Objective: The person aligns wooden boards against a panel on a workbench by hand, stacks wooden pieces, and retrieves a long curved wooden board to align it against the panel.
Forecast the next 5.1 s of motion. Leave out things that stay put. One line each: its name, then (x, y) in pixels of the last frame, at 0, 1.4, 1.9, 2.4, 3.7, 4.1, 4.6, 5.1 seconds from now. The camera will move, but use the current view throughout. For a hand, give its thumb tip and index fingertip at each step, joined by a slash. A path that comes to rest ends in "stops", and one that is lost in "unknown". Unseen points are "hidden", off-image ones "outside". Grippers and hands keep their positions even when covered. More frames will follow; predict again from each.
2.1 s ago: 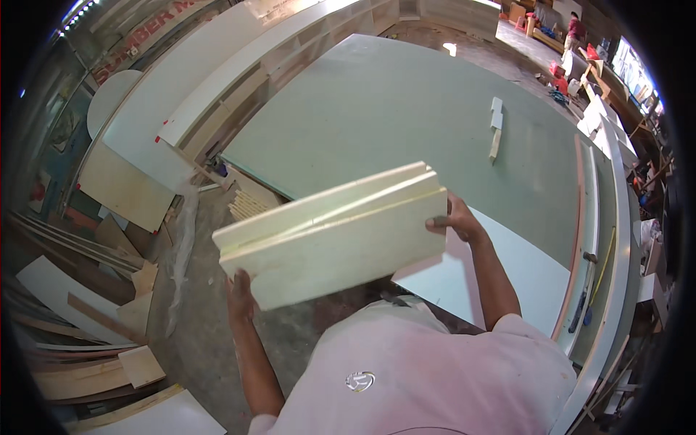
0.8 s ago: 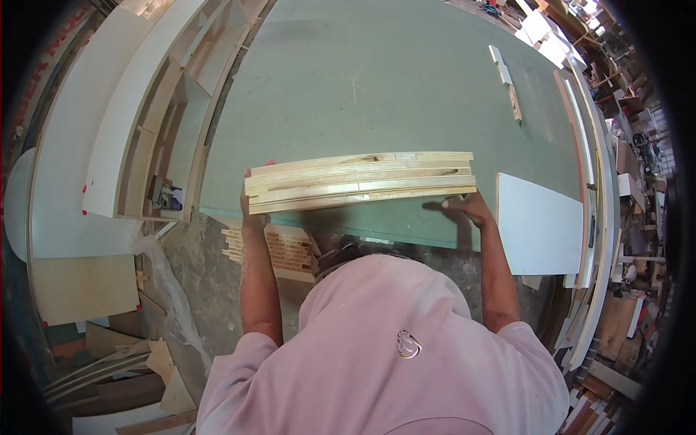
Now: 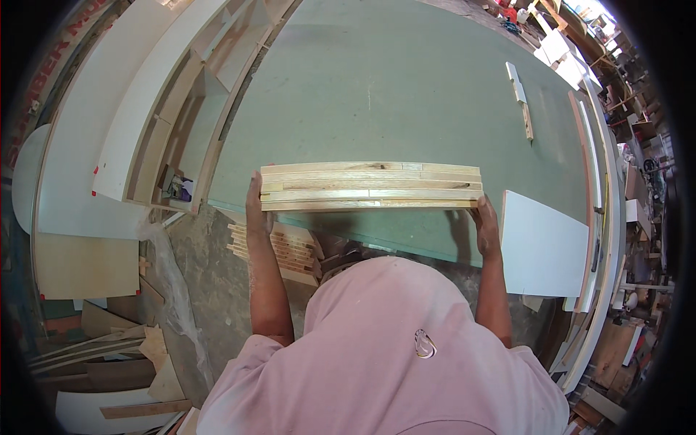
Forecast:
stack of short plywood boards: (371, 186) (368, 180) (334, 284) (262, 364) (132, 236) (122, 192) (135, 183) (38, 219)
left hand: (252, 170)/(272, 162) (247, 181)/(275, 170) (247, 335)/(257, 315) (255, 410)/(258, 396) (109, 260)/(122, 259) (99, 206)/(110, 210) (99, 194)/(105, 202) (38, 208)/(48, 226)
right hand: (476, 199)/(469, 186) (488, 159)/(462, 151) (405, 176)/(380, 196) (225, 305)/(236, 288) (138, 196)/(154, 196) (133, 158)/(142, 161) (151, 157)/(160, 158) (218, 303)/(219, 311)

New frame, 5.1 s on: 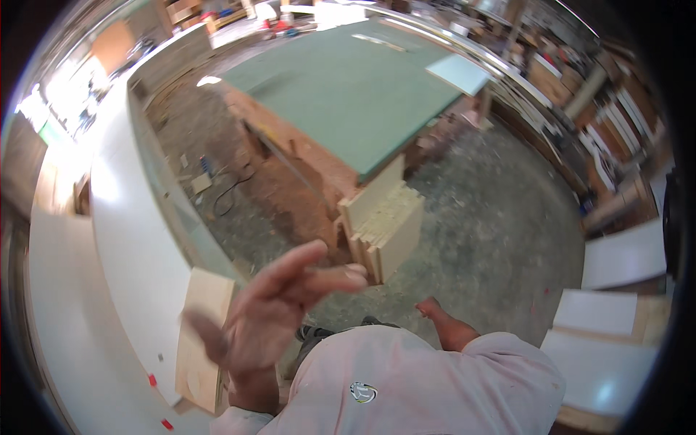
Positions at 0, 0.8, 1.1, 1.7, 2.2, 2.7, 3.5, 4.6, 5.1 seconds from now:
left hand: (177, 309)/(297, 254) (612, 245)/(634, 315) (611, 233)/(634, 317) (623, 185)/(637, 217) (638, 193)/(646, 214) (637, 167)/(644, 184) (632, 181)/(629, 189) (543, 147)/(544, 153) (528, 203)/(524, 208)
right hand: (412, 304)/(420, 308) (426, 364)/(423, 369) (421, 359)/(420, 360) (461, 353)/(457, 354) (510, 313)/(508, 316) (514, 321)/(510, 323) (550, 284)/(550, 284) (557, 200)/(557, 200) (528, 154)/(529, 155)

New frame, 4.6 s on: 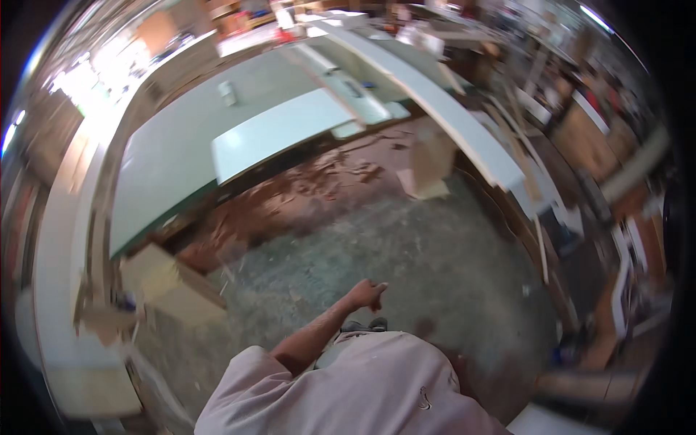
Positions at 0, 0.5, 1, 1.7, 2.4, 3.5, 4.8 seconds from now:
left hand: (384, 290)/(378, 302) (316, 355)/(311, 357) (357, 333)/(355, 340) (302, 318)/(305, 324) (287, 307)/(288, 315) (214, 190)/(232, 196) (225, 186)/(234, 195)
right hand: (445, 364)/(447, 364) (418, 274)/(420, 276) (421, 248)/(421, 246) (371, 238)/(369, 238) (360, 230)/(359, 228) (363, 219)/(366, 216) (309, 142)/(312, 151)

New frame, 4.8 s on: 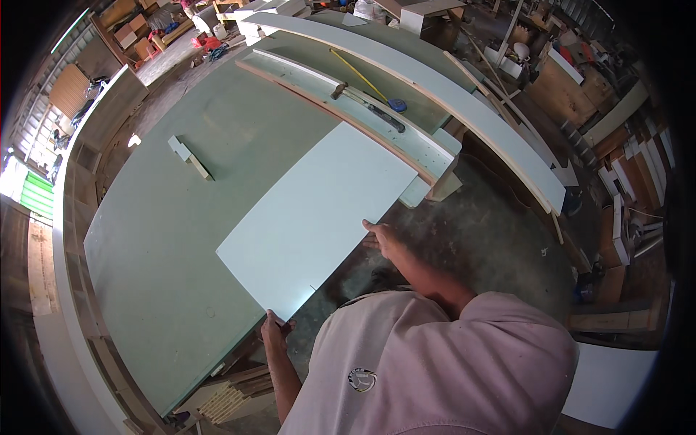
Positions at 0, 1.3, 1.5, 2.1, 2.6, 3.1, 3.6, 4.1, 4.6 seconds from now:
long white laminated board: (440, 89) (440, 89) (440, 89) (399, 78) (414, 80) (389, 75) stops
white rectangular panel: (315, 215) (329, 221) (320, 231) stops
left hand: (266, 306)/(281, 310) (271, 314)/(278, 317) (267, 296)/(270, 298) (438, 246)/(427, 249) (451, 242)/(440, 248) (445, 260)/(434, 264) (418, 376)/(421, 380) (428, 410)/(430, 409) outside
right hand: (362, 218)/(364, 225) (461, 224)/(459, 229) (522, 220)/(520, 223) (542, 200)/(547, 195) (551, 198)/(551, 196) (533, 232)/(535, 232) (418, 257)/(421, 256) (376, 335)/(378, 330) (312, 379)/(311, 373)

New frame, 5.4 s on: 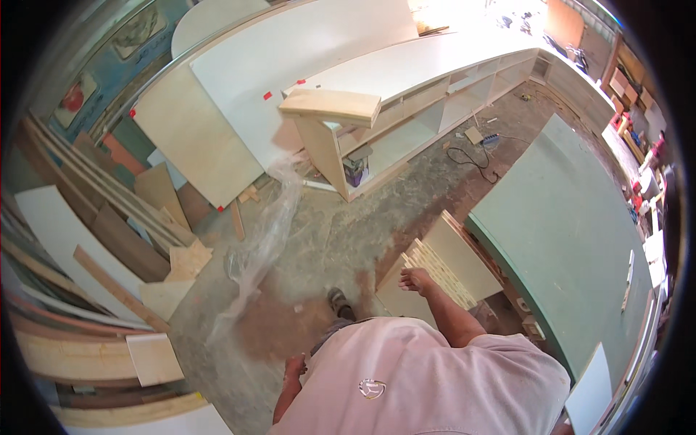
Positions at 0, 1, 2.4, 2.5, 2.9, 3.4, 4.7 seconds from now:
stack of short plywood boards: (329, 107) (334, 106) (354, 204) (363, 219) (435, 280) (442, 285) (444, 284)
left hand: (306, 351)/(305, 358) (276, 131)/(279, 151) (326, 163)/(332, 176) (336, 175)/(340, 188) (394, 239)/(397, 249) (397, 253)/(398, 261) (368, 310)/(360, 308)
right hand: (401, 266)/(401, 272) (380, 116)/(390, 130) (382, 259)/(379, 259) (390, 276)/(386, 275) (459, 321)/(453, 321) (470, 316)/(467, 317) (331, 426)/(329, 426)

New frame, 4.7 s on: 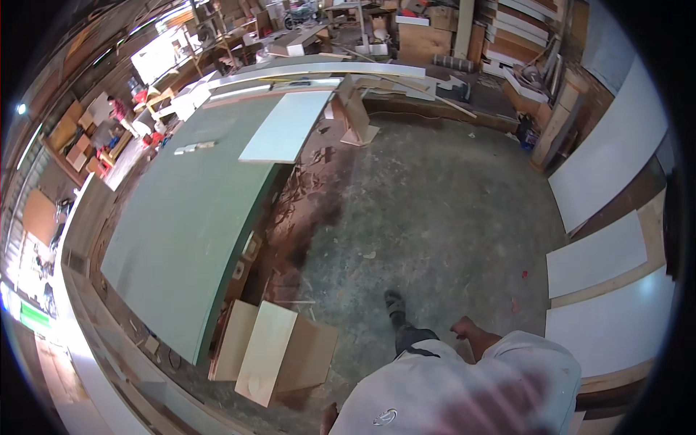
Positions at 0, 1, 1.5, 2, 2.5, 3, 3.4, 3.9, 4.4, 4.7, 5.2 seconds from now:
long white laminated board: (315, 70) (315, 70) (315, 70) (338, 74) (340, 79) (361, 74) (338, 76) (289, 102) (259, 163) (257, 170) (258, 141)
left hand: (329, 394)/(333, 399) (362, 210)/(362, 219) (354, 157)/(354, 161) (355, 131)/(356, 141) (360, 86)/(362, 96) (342, 69)/(348, 72) (348, 73)/(354, 75) (308, 89)/(312, 95) (262, 153)/(264, 158) (255, 173)/(259, 173) (218, 183)/(224, 188)
right hand: (453, 329)/(455, 330) (451, 180)/(449, 186) (441, 112)/(439, 115) (431, 85)/(433, 93) (440, 86)/(441, 93) (489, 87)/(492, 97) (470, 79)/(477, 88) (417, 66)/(425, 73) (364, 70)/(372, 77) (336, 75)/(345, 79) (306, 78)/(312, 79)

